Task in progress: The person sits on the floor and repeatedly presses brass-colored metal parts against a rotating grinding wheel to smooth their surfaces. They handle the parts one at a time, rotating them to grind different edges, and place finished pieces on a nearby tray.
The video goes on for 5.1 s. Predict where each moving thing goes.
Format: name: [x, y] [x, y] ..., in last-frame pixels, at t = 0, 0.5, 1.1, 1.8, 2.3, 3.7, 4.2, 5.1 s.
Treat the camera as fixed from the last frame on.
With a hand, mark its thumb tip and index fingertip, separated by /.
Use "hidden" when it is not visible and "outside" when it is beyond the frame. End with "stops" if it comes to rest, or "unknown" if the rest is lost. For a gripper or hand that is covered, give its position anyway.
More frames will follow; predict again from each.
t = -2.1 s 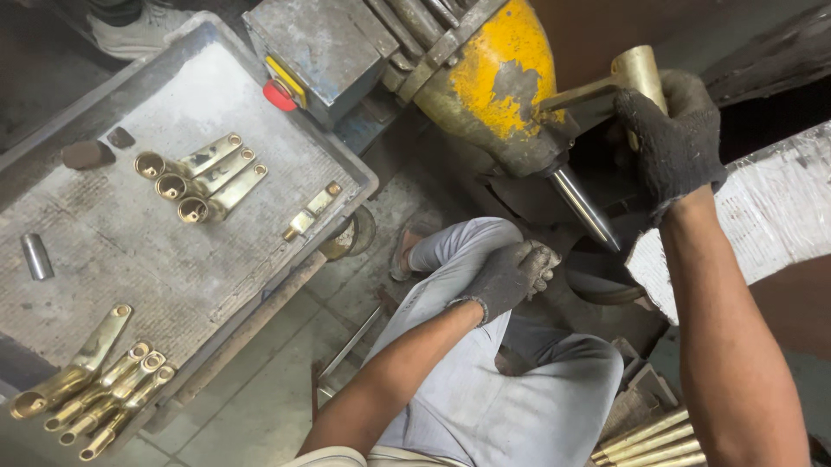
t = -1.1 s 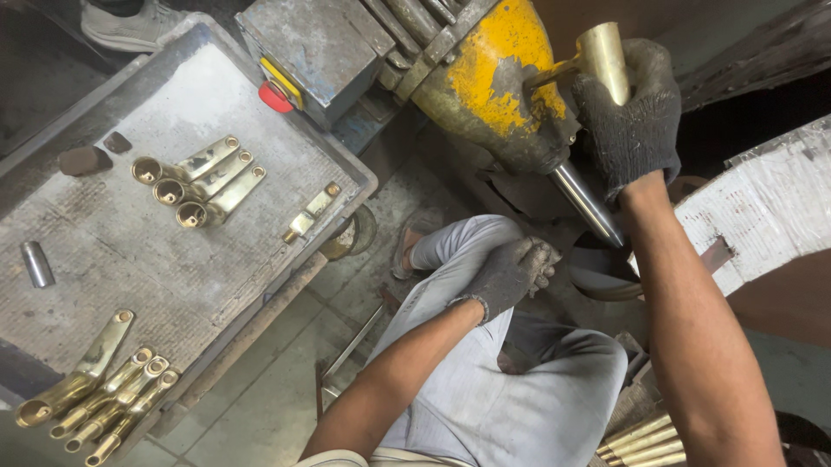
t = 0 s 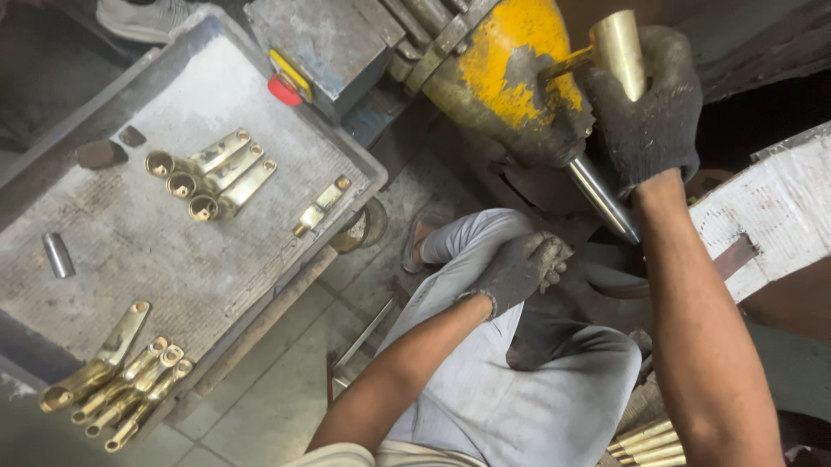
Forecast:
brass lever handle with tubular socket: [608, 52] [613, 54] [624, 153] [602, 265] [673, 109] [622, 65] [637, 89] [614, 401]
left hand: [557, 242]/[566, 255] [556, 243]/[566, 256] [546, 250]/[551, 254] [534, 248]/[540, 252] [553, 243]/[563, 255] [554, 241]/[563, 251] [547, 239]/[558, 249] [601, 400]/[638, 387]
right hand: [599, 75]/[636, 42] [610, 77]/[635, 48] [663, 176]/[628, 146] [639, 273]/[583, 238] [668, 134]/[679, 103] [613, 85]/[635, 52] [627, 106]/[654, 74] [648, 435]/[648, 420]

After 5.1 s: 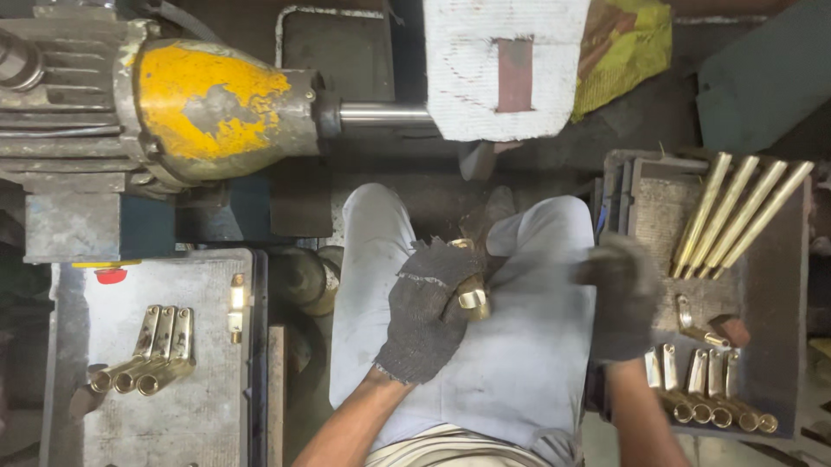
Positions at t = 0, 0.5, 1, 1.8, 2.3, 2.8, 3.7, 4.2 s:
brass lever handle with tubular socket: [469, 285] [492, 287] [499, 293] [460, 293] [451, 290] [460, 297] [499, 251] [471, 216]
left hand: [465, 291]/[473, 259] [481, 302]/[497, 271] [484, 306]/[508, 276] [443, 310]/[452, 287] [456, 297]/[445, 272] [451, 306]/[459, 278] [498, 274]/[498, 269] [468, 199]/[474, 209]
right hand: [604, 262]/[601, 246] [633, 305]/[649, 299] [643, 267]/[660, 256] [684, 280]/[674, 278] [456, 212]/[466, 215] [650, 242]/[681, 235] [522, 246]/[532, 240] [454, 258]/[465, 241]

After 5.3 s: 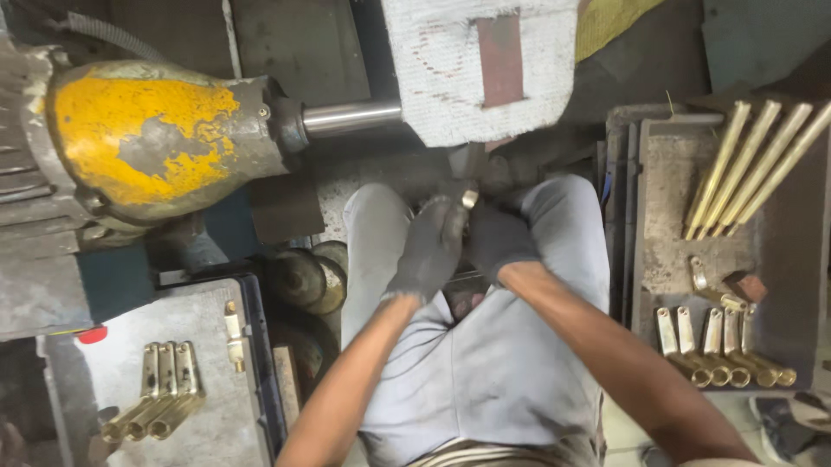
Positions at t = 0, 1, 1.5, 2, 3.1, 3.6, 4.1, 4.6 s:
brass lever handle with tubular socket: [465, 208] [469, 224] [450, 241] [446, 234] [512, 345] [465, 219] [460, 206] [471, 219]
left hand: [460, 204]/[463, 203] [467, 210]/[474, 203] [455, 206]/[458, 205] [449, 195]/[457, 209] [523, 363]/[511, 323] [461, 200]/[465, 199] [460, 192]/[465, 189] [471, 240]/[464, 236]
right hand: [469, 233]/[479, 227] [472, 250]/[475, 249] [454, 263]/[457, 257] [459, 259]/[460, 249] [489, 318]/[481, 296] [463, 250]/[464, 236] [455, 245]/[459, 240] [469, 231]/[475, 214]

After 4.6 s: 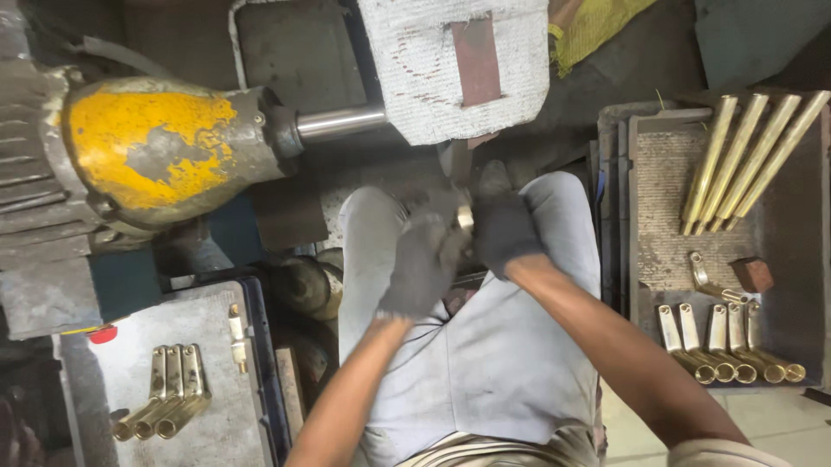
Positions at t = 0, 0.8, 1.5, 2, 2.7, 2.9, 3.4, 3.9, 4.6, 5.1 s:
brass lever handle with tubular socket: [464, 217] [460, 212] [454, 205] [488, 293] [431, 265] [438, 258] [458, 245] [461, 260] [446, 263] [443, 257]
gray-brown polishing compound block: hidden hidden hidden hidden hidden hidden [675, 277] [506, 254] [482, 260] [479, 255]
left hand: [463, 235]/[457, 232] [456, 194]/[462, 192] [449, 208]/[452, 193] [497, 313]/[485, 280] [416, 259]/[412, 238] [426, 262]/[424, 250] [456, 262]/[448, 250] [462, 267]/[458, 254] [451, 273]/[445, 260] [450, 271]/[438, 263]
right hand: [463, 229]/[469, 212] [459, 245]/[463, 238] [459, 238]/[464, 231] [468, 280]/[469, 262] [651, 269]/[686, 252] [641, 309]/[665, 291] [667, 273]/[671, 276] [499, 271]/[511, 220] [481, 271]/[495, 222] [474, 264]/[492, 219]

